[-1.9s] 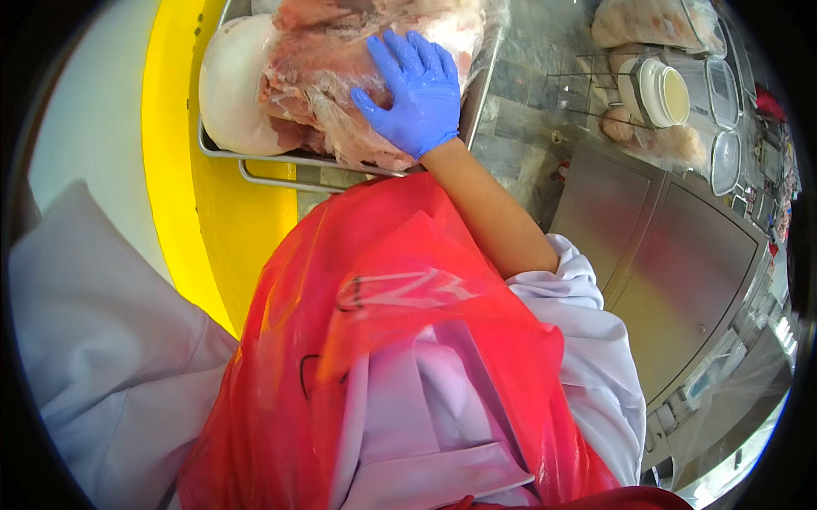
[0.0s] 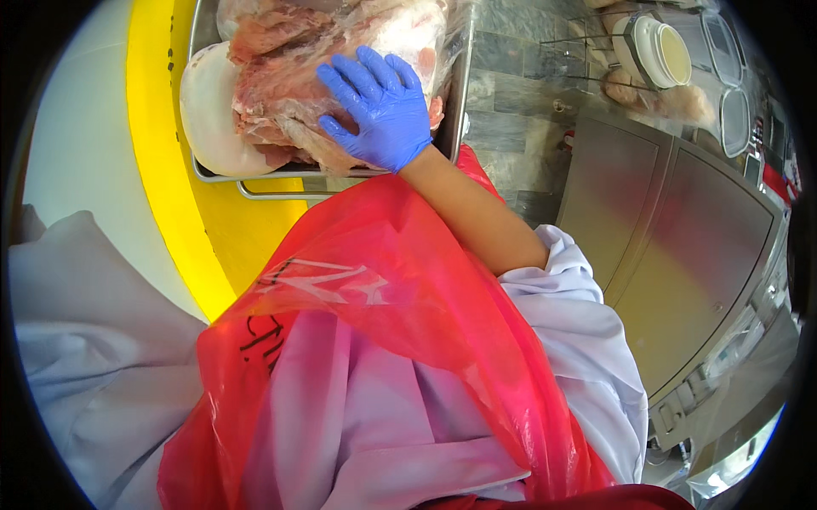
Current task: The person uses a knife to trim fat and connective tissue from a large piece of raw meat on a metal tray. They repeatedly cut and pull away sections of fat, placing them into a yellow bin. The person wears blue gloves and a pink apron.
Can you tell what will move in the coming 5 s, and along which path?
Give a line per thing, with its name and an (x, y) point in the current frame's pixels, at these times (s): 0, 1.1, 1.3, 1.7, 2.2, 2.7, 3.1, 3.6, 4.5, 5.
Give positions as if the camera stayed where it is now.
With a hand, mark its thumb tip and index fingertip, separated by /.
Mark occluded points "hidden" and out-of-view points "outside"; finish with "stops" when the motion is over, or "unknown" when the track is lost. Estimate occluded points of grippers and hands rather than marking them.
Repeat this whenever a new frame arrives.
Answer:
black-handled butcher knife: hidden (263, 48) (238, 81) (254, 104) (256, 42) (247, 52) (263, 69) (271, 64) (275, 87) (278, 106)
left hand: outside (201, 66)/(221, 58) (183, 120)/(201, 105) (233, 160)/(232, 121) (217, 65)/(230, 52) (202, 87)/(221, 70) (243, 104)/(255, 74) (246, 108)/(253, 75) (246, 17)/(206, 41) (286, 164)/(278, 133)
right hand: (326, 118)/(321, 71) (331, 113)/(323, 71) (336, 104)/(335, 63) (372, 37)/(385, 11) (313, 116)/(308, 90) (325, 119)/(307, 98) (331, 125)/(312, 108) (336, 116)/(313, 102) (430, 134)/(439, 112) (392, 112)/(381, 118)

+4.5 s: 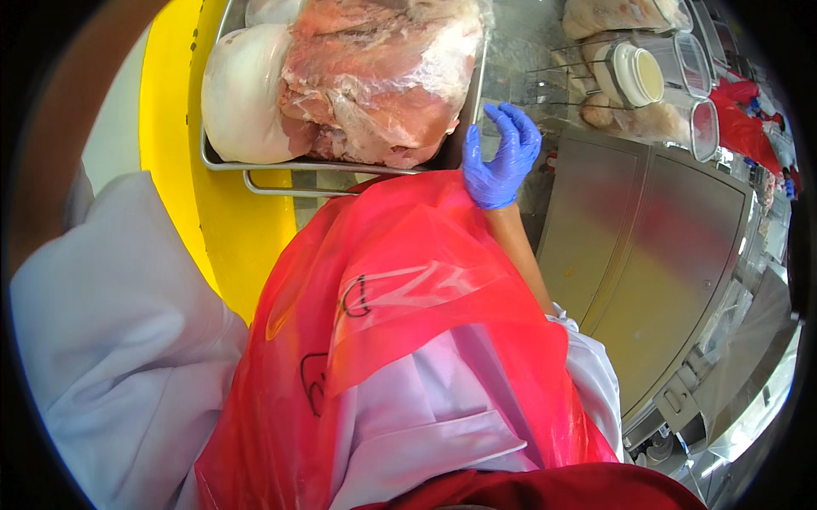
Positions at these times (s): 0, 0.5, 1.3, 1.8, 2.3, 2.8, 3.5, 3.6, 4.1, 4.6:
black-handled butcher knife: (350, 54) (367, 63) (590, 55) (592, 53) (600, 62) (601, 62) (592, 48) (592, 48) (605, 65) (598, 56)
clear plastic wrap: (447, 38) (447, 38) (418, 44) (440, 41) (437, 42) (427, 50) (444, 37) (444, 35) (459, 48) (458, 38)
left hand: outside (363, 116)/(351, 93) (385, 21)/(344, 30) (387, 11)/(381, 21) (407, 8)/(401, 10) (386, 37)/(374, 37) (400, 9)/(397, 17) (404, 9)/(402, 15) outside (435, 10)/(421, 13)
right hand: (473, 126)/(489, 105) (459, 95)/(438, 103) (575, 59)/(550, 64) (579, 57)/(555, 62) (587, 62)/(565, 65) (588, 62)/(567, 65) (577, 48)/(557, 54) (577, 50)/(557, 54) (590, 63)/(569, 65) (584, 56)/(564, 60)

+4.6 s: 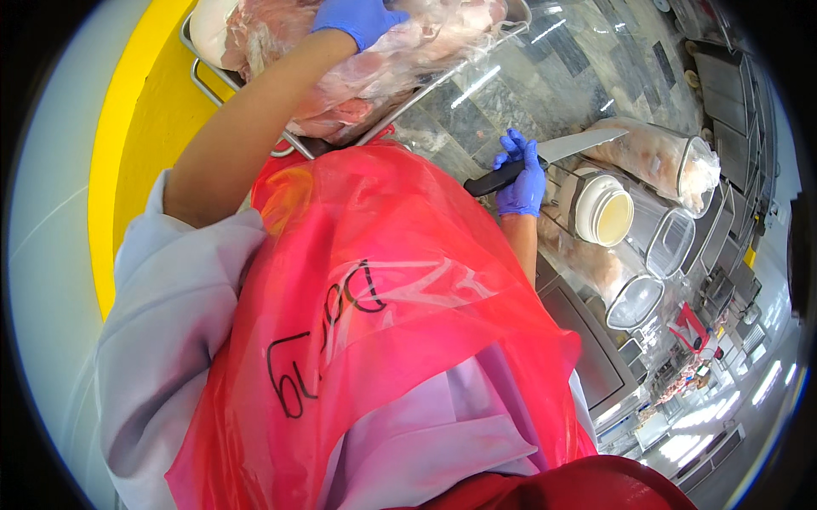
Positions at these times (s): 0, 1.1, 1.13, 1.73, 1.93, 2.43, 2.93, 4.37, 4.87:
black-handled butcher knife: (551, 150) (551, 166) (552, 165) (560, 159) (569, 158) (552, 158) (547, 165) (270, 23) (276, 15)
clear plastic wrap: (406, 46) (395, 47) (398, 45) (378, 22) (377, 33) (405, 23) (417, 21) (409, 29) (409, 29)
left hand: (399, 8)/(390, 6) (377, 12)/(377, 8) (381, 13)/(382, 8) (434, 23)/(429, 18) (368, 6)/(367, 0) outside outside (213, 62)/(218, 43) (220, 50)/(225, 34)
right hand: (535, 140)/(511, 133) (538, 150)/(517, 140) (538, 148)/(517, 139) (551, 144)/(527, 135) (557, 143)/(534, 134) (540, 143)/(518, 134) (536, 146)/(514, 138) (292, 78)/(307, 66) (315, 76)/(332, 65)

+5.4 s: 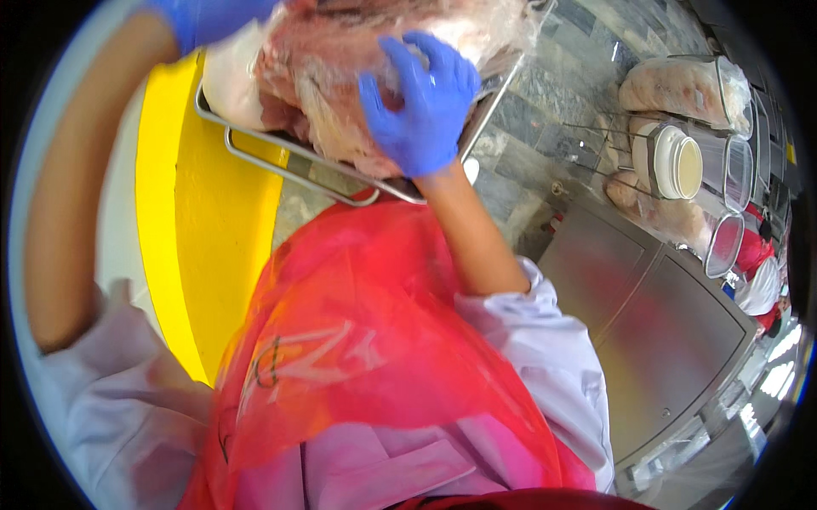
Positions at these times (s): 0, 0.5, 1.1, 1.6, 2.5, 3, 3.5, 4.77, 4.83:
black-handled butcher knife: (348, 9) outside (296, 50) (282, 54) (323, 43) hidden hidden (277, 50) (286, 50)
left hand: outside outside (245, 100)/(273, 55) (214, 116)/(235, 69) (266, 106)/(290, 56) outside outside (212, 111)/(212, 86) (226, 104)/(226, 76)
right hand: (372, 79)/(390, 48) (365, 73)/(364, 55) (361, 91)/(363, 64) (361, 93)/(362, 68) (361, 95)/(364, 66) (355, 101)/(355, 76) (355, 94)/(355, 68) (363, 105)/(361, 78) (362, 104)/(360, 76)

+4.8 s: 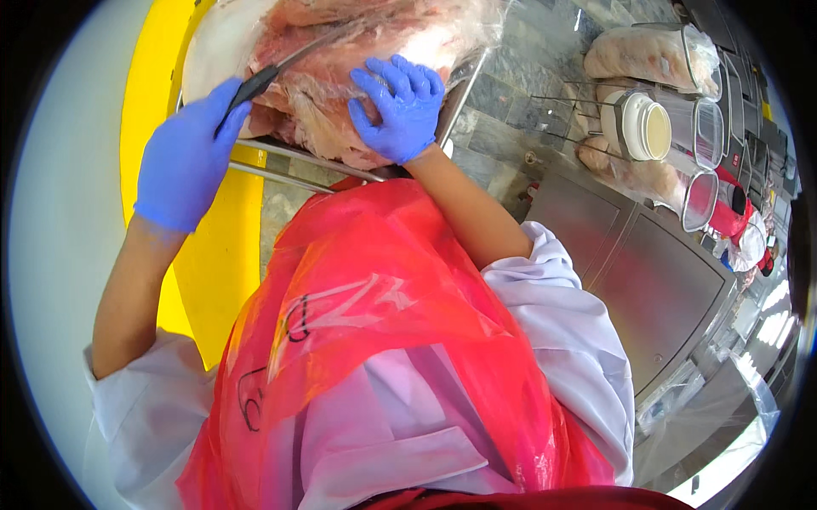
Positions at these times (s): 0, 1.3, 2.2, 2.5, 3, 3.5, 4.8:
black-handled butcher knife: (292, 59) hidden (277, 21) (301, 27) (351, 41) hidden (274, 60)
left hand: (241, 111)/(235, 84) outside (246, 35)/(264, 22) (244, 55)/(257, 35) (314, 97)/(308, 67) outside (214, 98)/(203, 100)
right hand: (357, 102)/(355, 78) (347, 111)/(347, 84) (353, 137)/(348, 131) (361, 145)/(352, 133) outside (546, 23)/(548, 12) (528, 34)/(535, 24)

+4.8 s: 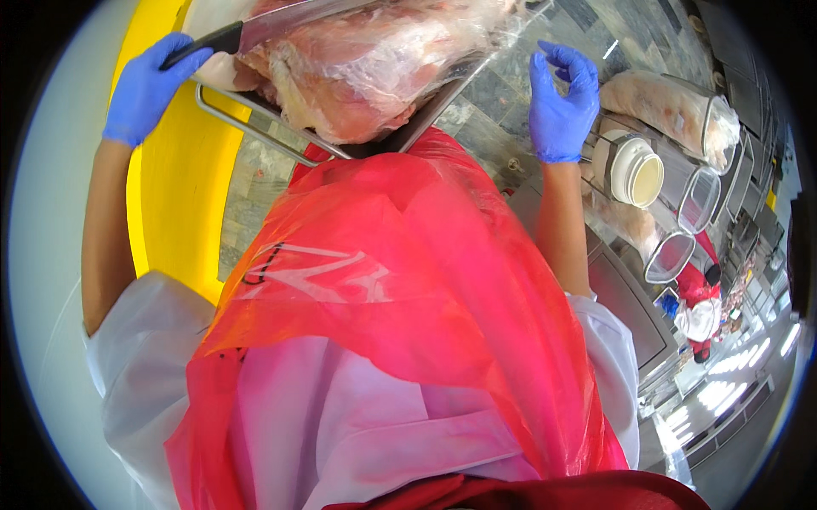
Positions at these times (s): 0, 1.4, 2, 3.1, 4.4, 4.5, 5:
black-handled butcher knife: (266, 25) hidden hidden (271, 111) (322, 67) (327, 59) (369, 33)
clear plastic wrap: (447, 41) (447, 41) (447, 41) (450, 35) (438, 57) (430, 55) (453, 38)
right hand: (531, 58)/(543, 49) (502, 69)/(508, 61) (469, 40)/(481, 23) outside (475, 4)/outside outside outside

